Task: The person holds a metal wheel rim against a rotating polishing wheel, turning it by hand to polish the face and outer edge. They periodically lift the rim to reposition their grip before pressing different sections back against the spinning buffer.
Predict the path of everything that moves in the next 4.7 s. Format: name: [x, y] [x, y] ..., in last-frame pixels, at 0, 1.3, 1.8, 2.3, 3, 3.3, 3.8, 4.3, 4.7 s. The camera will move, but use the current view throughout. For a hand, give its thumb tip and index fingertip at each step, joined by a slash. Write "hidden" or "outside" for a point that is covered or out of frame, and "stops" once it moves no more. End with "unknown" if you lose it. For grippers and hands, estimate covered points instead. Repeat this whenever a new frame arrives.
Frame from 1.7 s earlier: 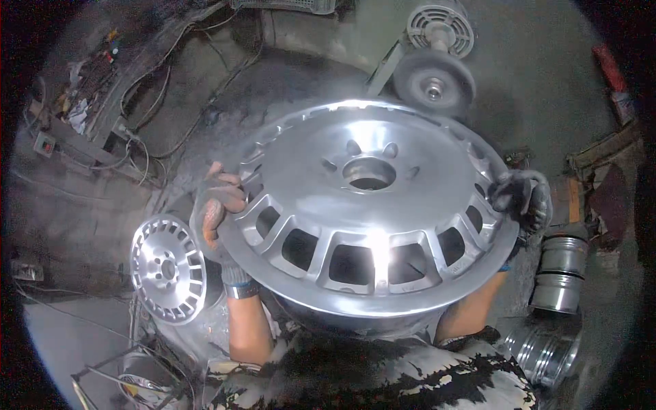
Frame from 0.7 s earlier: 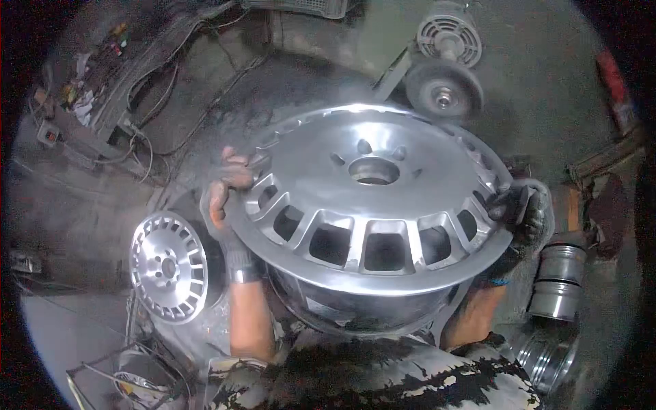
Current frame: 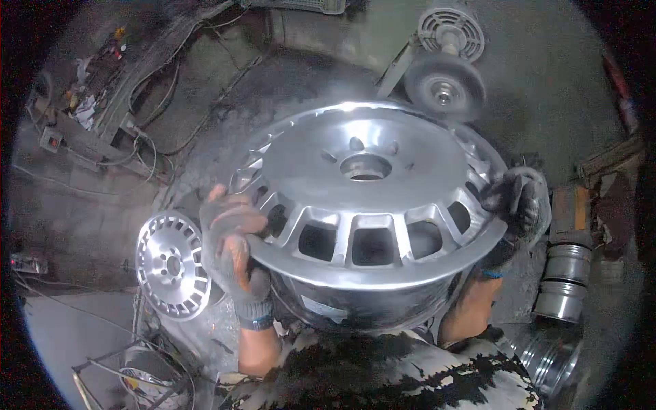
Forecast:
left hand: [246, 237]/[258, 218] [248, 237]/[260, 225] [212, 211]/[222, 187] [219, 195]/[243, 195] [234, 227]/[248, 215] [236, 209]/[249, 202] [246, 216]/[253, 210] stops
right hand: [532, 185]/[507, 178] [512, 152]/[499, 141] [520, 163]/[509, 159] [517, 142]/[504, 135] [525, 175]/[513, 162] [518, 128]/[508, 118] [490, 97]/[500, 86] stops

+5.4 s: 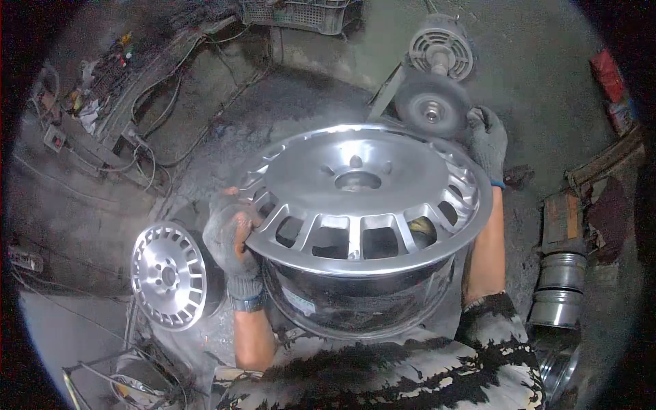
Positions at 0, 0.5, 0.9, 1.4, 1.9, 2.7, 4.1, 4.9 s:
large silver alloy wheel rim: [358, 213] [358, 214] [370, 218] [372, 219] [363, 211] [360, 216] [362, 209] [358, 216]
left hand: [248, 218]/[254, 217] [241, 217]/[253, 216] [248, 219]/[260, 220] [258, 236]/[263, 227] [247, 231]/[254, 222] [229, 213]/[247, 208] [226, 199]/[245, 193] [220, 208]/[239, 205]
right hand: [472, 115]/[476, 108] [488, 124]/[487, 118] [501, 154]/[492, 156] [507, 167]/[495, 168] [484, 147]/[473, 148] [497, 164]/[487, 164] [494, 160]/[484, 157] [505, 157]/[494, 153]

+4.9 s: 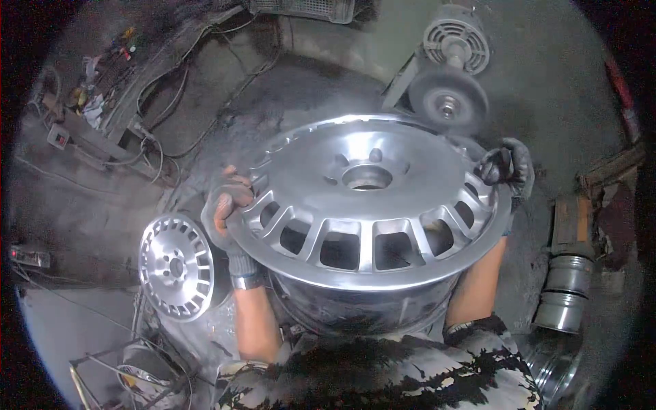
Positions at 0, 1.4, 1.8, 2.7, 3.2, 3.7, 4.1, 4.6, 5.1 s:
large silver alloy wheel rim: [366, 209] [357, 204] [361, 202] [379, 197] [364, 199] [366, 211] [370, 198] [360, 194] [378, 213]
left hand: [226, 199]/[246, 197] [225, 198]/[248, 191] [235, 212]/[254, 194] [264, 218]/[276, 217] [255, 220]/[267, 215] [234, 206]/[253, 199] [228, 196]/[250, 190] [230, 193]/[238, 178] [238, 216]/[250, 192]
right hand: [515, 153]/[505, 148] [512, 153]/[502, 145] [512, 145]/[498, 137] [522, 166]/[515, 155] [485, 139]/[485, 130] [511, 165]/[507, 159] [521, 168]/[509, 161] [496, 145]/[490, 139] [533, 197]/[524, 191]

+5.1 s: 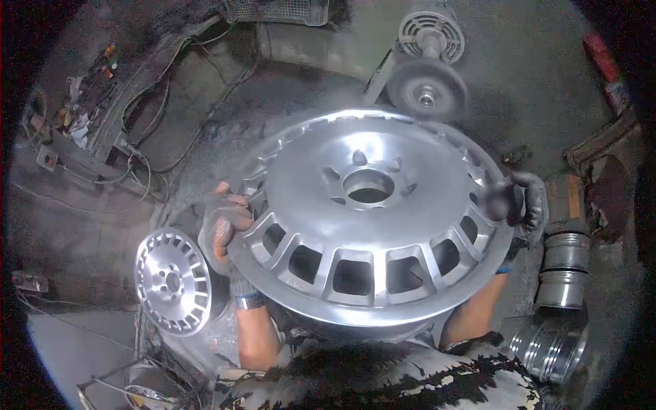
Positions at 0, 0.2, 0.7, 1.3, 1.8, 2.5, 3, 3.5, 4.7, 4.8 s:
large silver alloy wheel rim: [368, 215] [369, 214] [354, 202] [362, 211] [354, 204] [359, 211] [364, 216] [354, 205] stops
left hand: [226, 230]/[236, 203] [227, 230]/[236, 201] [221, 222]/[233, 202] [224, 201]/[239, 197] [220, 223]/[238, 207] [236, 235]/[248, 220] [258, 251]/[265, 245] [255, 240]/[258, 236] [217, 217]/[235, 214] [219, 218]/[236, 213]
right hand: [526, 184]/[516, 179] [529, 190]/[519, 184] [493, 148]/[493, 133] [506, 154]/[498, 148] [502, 151]/[494, 147] [513, 161]/[497, 156] [522, 175]/[509, 173] [470, 131]/[471, 119] [495, 140]/[485, 131] [489, 135]/[479, 128]

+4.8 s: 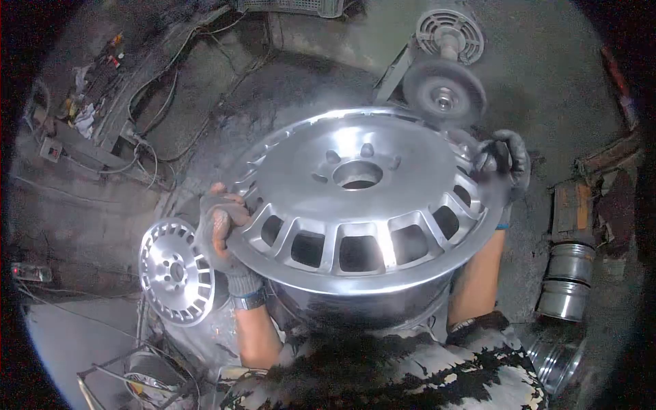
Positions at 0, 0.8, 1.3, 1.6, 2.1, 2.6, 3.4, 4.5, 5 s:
large silver alloy wheel rim: [359, 206] [374, 212] [360, 199] [364, 200] [367, 210] [356, 200] [384, 222] [368, 216] [362, 204]
left hand: [223, 217]/[240, 211] [234, 196]/[246, 194] [229, 195]/[238, 192] [232, 194]/[240, 194] [224, 186]/[239, 175] [225, 224]/[245, 202] [260, 271]/[273, 251] [222, 225]/[247, 208] [247, 237]/[258, 226]
right hand: [504, 142]/[493, 135] [525, 167]/[516, 160] [500, 145]/[491, 141] [502, 147]/[493, 145] [522, 174]/[514, 171] [503, 139]/[493, 134] [542, 194]/[525, 185] [513, 173]/[514, 169] [505, 154]/[502, 149]

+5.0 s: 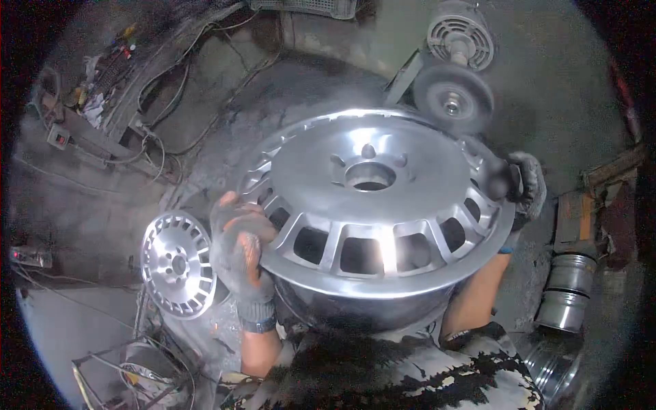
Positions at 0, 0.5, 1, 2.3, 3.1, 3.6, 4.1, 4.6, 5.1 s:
large silver alloy wheel rim: [370, 207] [376, 212] [386, 223] [376, 217] [370, 209] [367, 213] [368, 206] [387, 226] [372, 210]
left hand: [253, 234]/[264, 224] [263, 240]/[271, 230] [276, 265]/[282, 249] [232, 217]/[250, 204] [231, 206]/[250, 196] [225, 207]/[246, 192] [245, 231]/[263, 214] [293, 280]/[286, 254] [289, 251]/[286, 238]
right hand: [513, 163]/[511, 158] [519, 173]/[515, 166] [544, 204]/[532, 192] [528, 186]/[522, 182] [519, 173]/[516, 171] [520, 183]/[518, 176] [511, 167]/[510, 164] [549, 223]/[533, 213] [498, 155]/[508, 145]

